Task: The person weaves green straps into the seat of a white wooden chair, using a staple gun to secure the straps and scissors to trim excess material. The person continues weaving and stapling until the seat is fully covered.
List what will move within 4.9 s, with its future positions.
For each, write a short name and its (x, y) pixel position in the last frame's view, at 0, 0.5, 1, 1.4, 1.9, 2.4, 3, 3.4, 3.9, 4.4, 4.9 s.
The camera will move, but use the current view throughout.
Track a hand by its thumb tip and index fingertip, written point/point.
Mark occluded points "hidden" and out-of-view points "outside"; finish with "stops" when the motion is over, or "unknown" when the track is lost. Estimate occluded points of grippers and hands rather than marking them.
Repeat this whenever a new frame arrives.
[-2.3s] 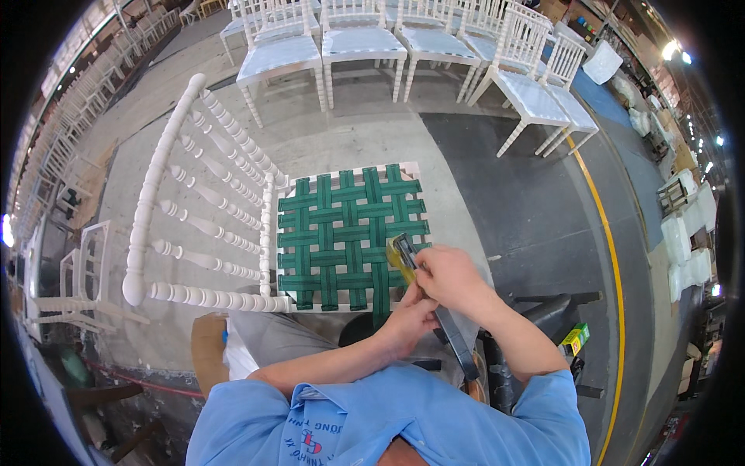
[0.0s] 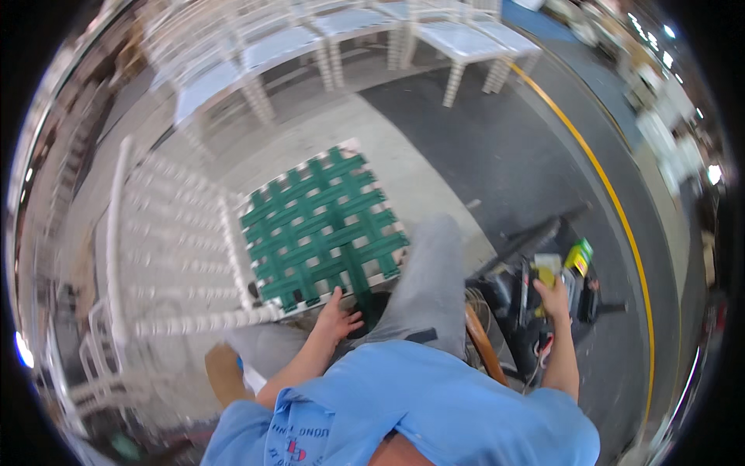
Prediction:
yellow pneumatic staple gun: (544, 283) (542, 307) stops
long green webbing strap: (364, 297) (364, 297) (364, 297) (377, 299) (377, 299) (375, 299) (366, 273) (367, 281) (370, 292) (372, 300) (378, 302)
left hand: (338, 286)/(345, 301) (334, 274)/(338, 272) (357, 274)/(360, 277) (393, 314)/(393, 319) (375, 302)/(370, 295) (372, 283)/(368, 253) (372, 282)/(369, 253) (379, 300)/(375, 290) (358, 282)/(371, 281) (351, 281)/(364, 278) (351, 272)/(363, 266)
right hand: (536, 279)/(546, 273) (551, 268)/(559, 262) (424, 247)/(422, 245) (369, 281)/(375, 290) (377, 297)/(384, 286) (376, 281)/(377, 275) (379, 252)/(365, 259) (373, 252)/(360, 256) (369, 247)/(357, 252) (367, 239)/(358, 245) (378, 274)/(376, 284)

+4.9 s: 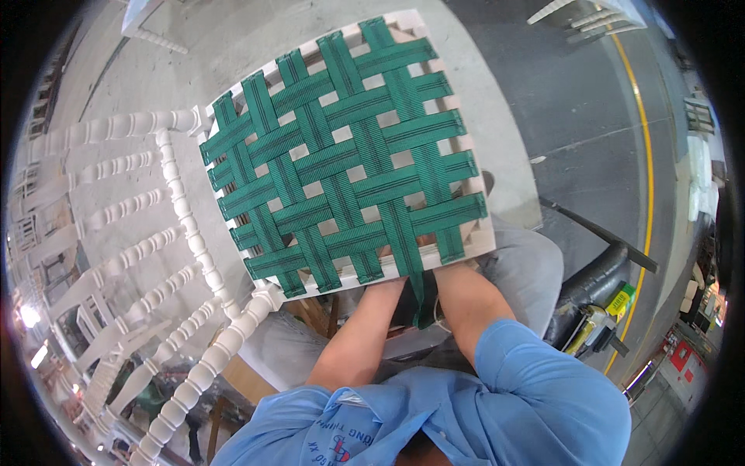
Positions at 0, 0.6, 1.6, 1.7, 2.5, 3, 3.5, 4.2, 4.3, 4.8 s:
yellow pneumatic staple gun: (585, 329) (585, 329) (483, 334) (458, 314) (443, 307) (471, 322) (502, 327) (449, 301) (450, 302) (440, 308)
long green webbing strap: (414, 285) (421, 270) (421, 228) (424, 227) (424, 230) (422, 221) (414, 285) (387, 275) stops
left hand: (378, 224)/(395, 218) (399, 196)/(409, 194) (396, 200)/(410, 193) (398, 200)/(412, 193) (397, 203)/(415, 199) (416, 219)/(429, 224) (419, 292)/(425, 285) (401, 217)/(413, 226) stops
right hand: (413, 227)/(407, 239) (587, 321)/(592, 321) (467, 309)/(469, 294) (435, 291)/(441, 282) (416, 289)/(429, 279) (452, 293)/(455, 286) (491, 295)/(488, 287) (425, 277)/(433, 268) (425, 278)/(433, 269) (414, 282)/(423, 273)

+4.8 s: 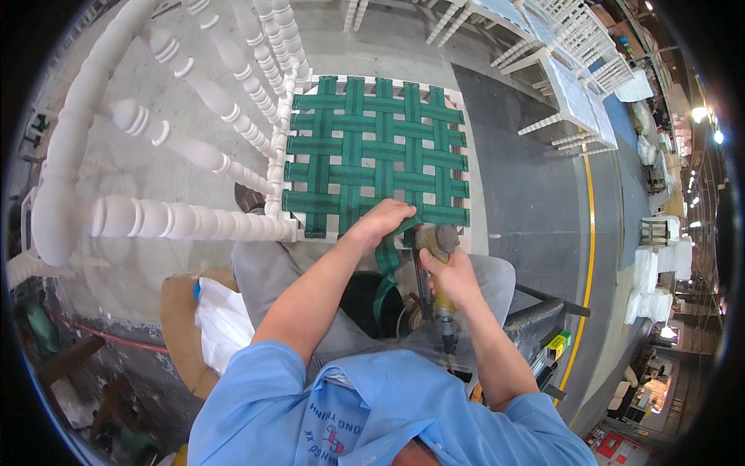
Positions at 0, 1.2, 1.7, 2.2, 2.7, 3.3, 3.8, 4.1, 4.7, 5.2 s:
yellow pneumatic staple gun: (438, 271) (522, 354) (529, 346) stops
red and white handled scissors: hidden hidden (506, 398) (558, 366) (441, 251) (427, 245) (548, 317) (517, 395) hidden hidden
long green webbing strap: (388, 254) (375, 265) (374, 275) (389, 272) (388, 268) (388, 267) (398, 271) (397, 250) (381, 264) (367, 279)
left hand: (417, 208)/(422, 220) (385, 257)/(385, 237) (386, 255)/(381, 238) (400, 238)/(405, 243) (405, 230)/(408, 231) (404, 236)/(405, 232) (401, 250)/(404, 245) (395, 221)/(398, 224) (380, 239)/(383, 237) (360, 263)/(364, 257)
right hand: (420, 251)/(423, 252) (533, 338)/(522, 344) (501, 396)/(503, 404) (554, 363)/(559, 352) (450, 271)/(453, 244) (433, 258)/(432, 237) (540, 318)/(550, 317) (517, 393)/(517, 397) (552, 318)/(558, 313) (464, 262)/(463, 253)

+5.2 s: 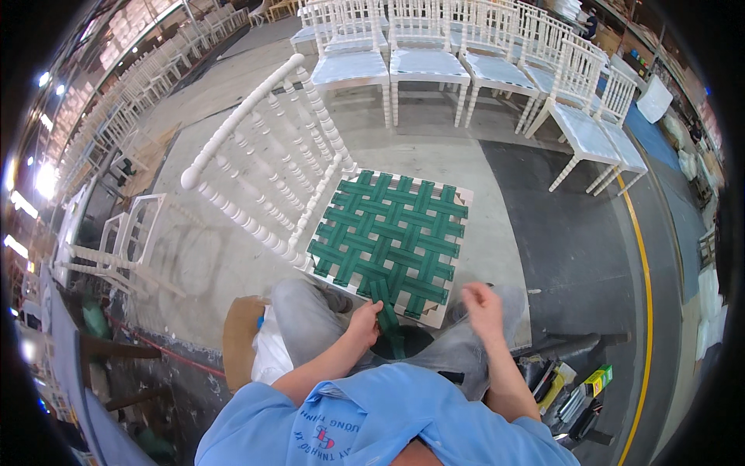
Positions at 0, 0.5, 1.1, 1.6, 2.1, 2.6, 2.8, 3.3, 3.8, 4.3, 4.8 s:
long green webbing strap: (387, 315) (392, 257) (412, 274) (393, 252) (385, 238) (383, 239) (402, 260) (404, 250) (399, 252) (399, 241) (376, 214)
left hand: (380, 300)/(385, 298) (369, 210)/(373, 203) (387, 231)/(385, 233) (394, 238)/(389, 239) (384, 229)/(378, 238) (386, 228)/(380, 236) (381, 220)/(378, 227) (363, 176)/(366, 185) (357, 186)/(364, 194) (373, 204)/(381, 206) (362, 195)/(363, 195)
right hand: (461, 294)/(462, 289) (415, 305)/(410, 305) (444, 312)/(445, 314) (394, 245)/(384, 247) (405, 222)/(382, 231) (388, 224)/(374, 237) (381, 294)/(386, 289) (421, 282)/(431, 274) (447, 312)/(448, 295) (394, 218)/(390, 202) (374, 193)/(377, 190)

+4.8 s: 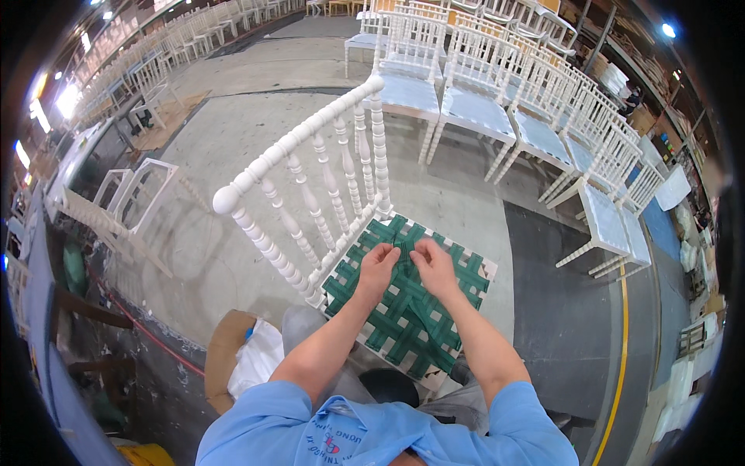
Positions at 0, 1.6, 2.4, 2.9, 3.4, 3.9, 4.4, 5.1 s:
yellow pneumatic staple gun: (529, 447) (529, 447) (529, 447) (521, 458) (552, 336) (409, 222) (404, 227) (399, 229)
long green webbing strap: (407, 274) (412, 297) (402, 323) (401, 323) (418, 315) stops
left hand: (399, 250)/(399, 250) (388, 243)/(386, 229) (387, 239)/(384, 228) (385, 236)/(383, 226) (391, 241)/(388, 225) (393, 243)/(391, 228) (393, 243)/(391, 231) (390, 240)/(392, 241)
right hand: (412, 253)/(415, 250) (389, 226)/(391, 225) (530, 377)/(526, 379) (512, 458)/(518, 458) (549, 331)/(554, 321) (395, 207)/(402, 214) (391, 214)/(397, 221) (386, 216)/(394, 225)

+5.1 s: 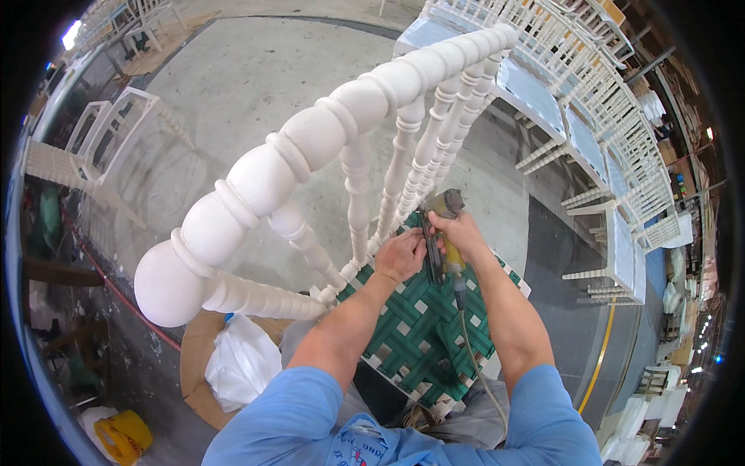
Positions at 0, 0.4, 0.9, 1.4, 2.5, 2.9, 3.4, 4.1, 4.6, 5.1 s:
white wooden chair with green woven seat: (407, 308) (407, 308) (407, 308) (407, 308) (406, 258) (416, 257) (416, 259) (414, 252) stops
yellow pneumatic staple gun: (446, 239) (448, 241) (481, 257) outside hidden hidden outside stops
long green webbing strap: (442, 336) (443, 337) (445, 333) (423, 321) (437, 305) (440, 299) (438, 331) (433, 298) (432, 331) (422, 334)
left hand: (424, 241)/(425, 240) (423, 241)/(423, 240) (423, 241)/(423, 240) (418, 215)/(414, 208) (412, 342)/(411, 339) (400, 336)/(390, 325) (448, 356)/(453, 366) (410, 350)/(404, 352) (403, 315)/(392, 312) (397, 313)/(390, 310)
right hand: (429, 212)/(435, 224) (431, 216)/(437, 227) (468, 238)/(470, 242) outside (525, 404)/(530, 398) (449, 345)/(456, 335) (440, 409)/(446, 403) (440, 324)/(434, 335) (437, 378)/(428, 390) (421, 379)/(412, 393)

